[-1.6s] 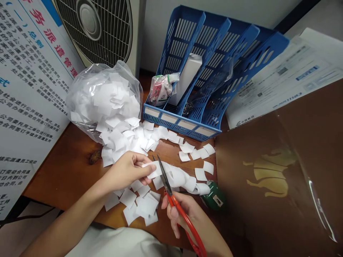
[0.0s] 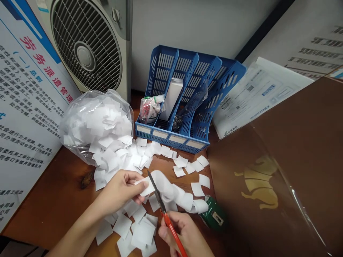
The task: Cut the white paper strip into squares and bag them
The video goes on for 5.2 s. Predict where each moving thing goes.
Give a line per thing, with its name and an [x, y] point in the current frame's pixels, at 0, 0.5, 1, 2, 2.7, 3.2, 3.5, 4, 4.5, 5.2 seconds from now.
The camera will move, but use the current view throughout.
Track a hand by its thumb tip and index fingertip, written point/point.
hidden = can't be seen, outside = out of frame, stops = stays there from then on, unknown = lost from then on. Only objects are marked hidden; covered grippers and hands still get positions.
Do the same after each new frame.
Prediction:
long white paper strip: [171, 191] [177, 178] [177, 178] [172, 169] [157, 167] [168, 164] [162, 161] [156, 153] [164, 178] [181, 172]
small white paper square: hidden [126, 176] [136, 173] hidden hidden hidden hidden hidden hidden hidden
left hand: [155, 187]/[149, 191] [132, 171]/[124, 184] [136, 161]/[119, 178] [162, 166]/[160, 151] [131, 160]/[132, 176] [94, 162]/[99, 170] [113, 186]/[116, 186] [137, 184]/[132, 179] [135, 177]/[135, 175] [152, 183]/[157, 176]
right hand: [155, 225]/[164, 233] [165, 222]/[167, 217] [167, 204]/[168, 203] [174, 170]/[174, 164] [183, 171]/[177, 166] [218, 168]/[219, 157] [205, 157]/[207, 160] [183, 161]/[183, 148] [134, 206]/[133, 208] [158, 180]/[152, 180]

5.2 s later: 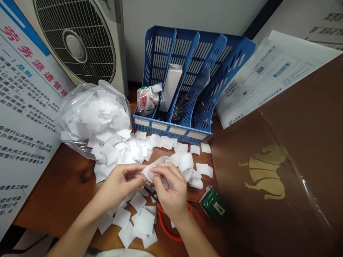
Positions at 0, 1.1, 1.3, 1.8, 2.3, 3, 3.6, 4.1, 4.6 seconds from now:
red-handled scissors: [166, 218] [166, 218] [166, 218] [166, 218] [166, 218] [162, 208] [168, 206] [163, 208] [154, 209]
long white paper strip: [180, 164] [174, 167] [174, 167] [187, 172] [190, 170] [161, 184] [162, 179] [159, 179] [167, 179]
left hand: [149, 176]/[155, 169] [148, 171]/[155, 169] [147, 171]/[153, 168] [150, 177]/[154, 175] [152, 175]/[158, 176] [145, 175]/[147, 179] [141, 168]/[142, 170] [144, 168]/[145, 166] [147, 174]/[148, 172]
right hand: [155, 173]/[149, 173] [150, 173]/[149, 174] [150, 173]/[149, 175] [152, 173]/[151, 177] [154, 172]/[151, 176] [181, 221]/[172, 212] [189, 225]/[181, 218] unknown

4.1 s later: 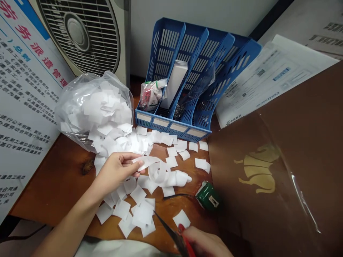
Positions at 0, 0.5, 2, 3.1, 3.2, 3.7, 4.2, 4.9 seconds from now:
red-handled scissors: [164, 199] [159, 200] [171, 211] stops
long white paper strip: [161, 173] [169, 173] [163, 168] [172, 178] [172, 178] [169, 178] stops
left hand: [147, 161]/[147, 160] [150, 167]/[150, 166] [142, 164]/[142, 163] [152, 175]/[151, 177] [152, 176]/[151, 177] [152, 175]/[146, 176] stops

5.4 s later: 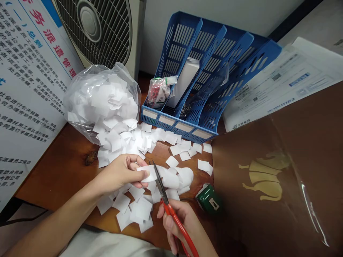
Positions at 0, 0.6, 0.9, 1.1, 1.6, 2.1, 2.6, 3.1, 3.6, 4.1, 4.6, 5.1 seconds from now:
long white paper strip: [171, 178] [170, 176] [181, 168] [181, 168] [181, 168] [181, 168] [181, 168] [181, 168] [181, 168] [179, 169] [182, 165] [178, 171]
small white paper square: hidden hidden [146, 171] [135, 164] [149, 191] [152, 185] [152, 183] [161, 175] [178, 197] [172, 196] hidden hidden
left hand: [154, 172]/[148, 173] [154, 172]/[147, 171] [154, 172]/[146, 171] [142, 165]/[137, 163] [151, 194]/[152, 168] [154, 180]/[154, 186] [153, 176]/[157, 186] [147, 173]/[139, 180] [155, 176]/[169, 165] [161, 166]/[166, 165] [165, 177]/[174, 179] [160, 170]/[160, 170]
right hand: [162, 215]/[160, 220] [159, 213]/[161, 221] [152, 210]/[160, 220] [162, 215]/[168, 216] [164, 199]/[163, 192] [161, 179]/[157, 184] [161, 177]/[157, 180] [161, 180]/[159, 185] [176, 191]/[175, 200] [171, 192]/[166, 195] [174, 177]/[171, 179] [183, 175]/[178, 174]

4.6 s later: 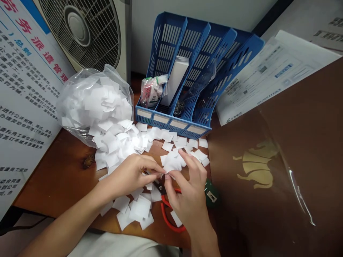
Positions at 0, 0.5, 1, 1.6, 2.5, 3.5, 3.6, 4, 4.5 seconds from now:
long white paper strip: [176, 161] [172, 168] [160, 178] [161, 177] [164, 178] [163, 184] [163, 184] [161, 177] [161, 179]
left hand: [161, 175]/[170, 175] [156, 167]/[156, 169] [154, 171]/[161, 174] [157, 170]/[162, 168] [153, 168]/[159, 168] [151, 184]/[153, 196] [150, 185]/[153, 198] [140, 185]/[139, 201] [136, 211]/[146, 226]
right hand: [170, 174]/[167, 175] [178, 171]/[174, 170] [158, 173]/[157, 178] [159, 170]/[159, 168] [161, 171]/[158, 171] [159, 181]/[155, 184] [159, 182]/[156, 185] [183, 171]/[172, 171] [182, 155]/[175, 152]

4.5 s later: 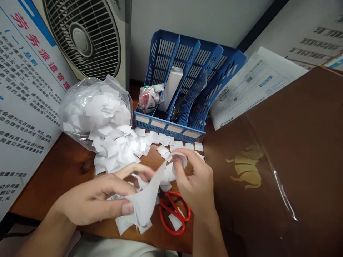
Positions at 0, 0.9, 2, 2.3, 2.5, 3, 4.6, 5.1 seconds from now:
red-handled scissors: [169, 206] [169, 206] [169, 206] [169, 206] [169, 206] [173, 208] [168, 222] [165, 223]
long white paper strip: [158, 178] [141, 183] [154, 179] [152, 193] [155, 193] [158, 189] [158, 179] [159, 177]
left hand: [135, 208]/[144, 224] [150, 149]/[152, 157] [149, 180]/[154, 187] [144, 182]/[144, 192] [146, 182]/[141, 196] [142, 176]/[134, 187] [142, 172]/[135, 186] [140, 171]/[131, 187]
right hand: [178, 158]/[171, 155] [149, 207]/[137, 188] [152, 181]/[143, 174] [151, 182]/[152, 192] [150, 180]/[154, 189] [184, 219]/[178, 211] [162, 214]/[154, 235] unknown

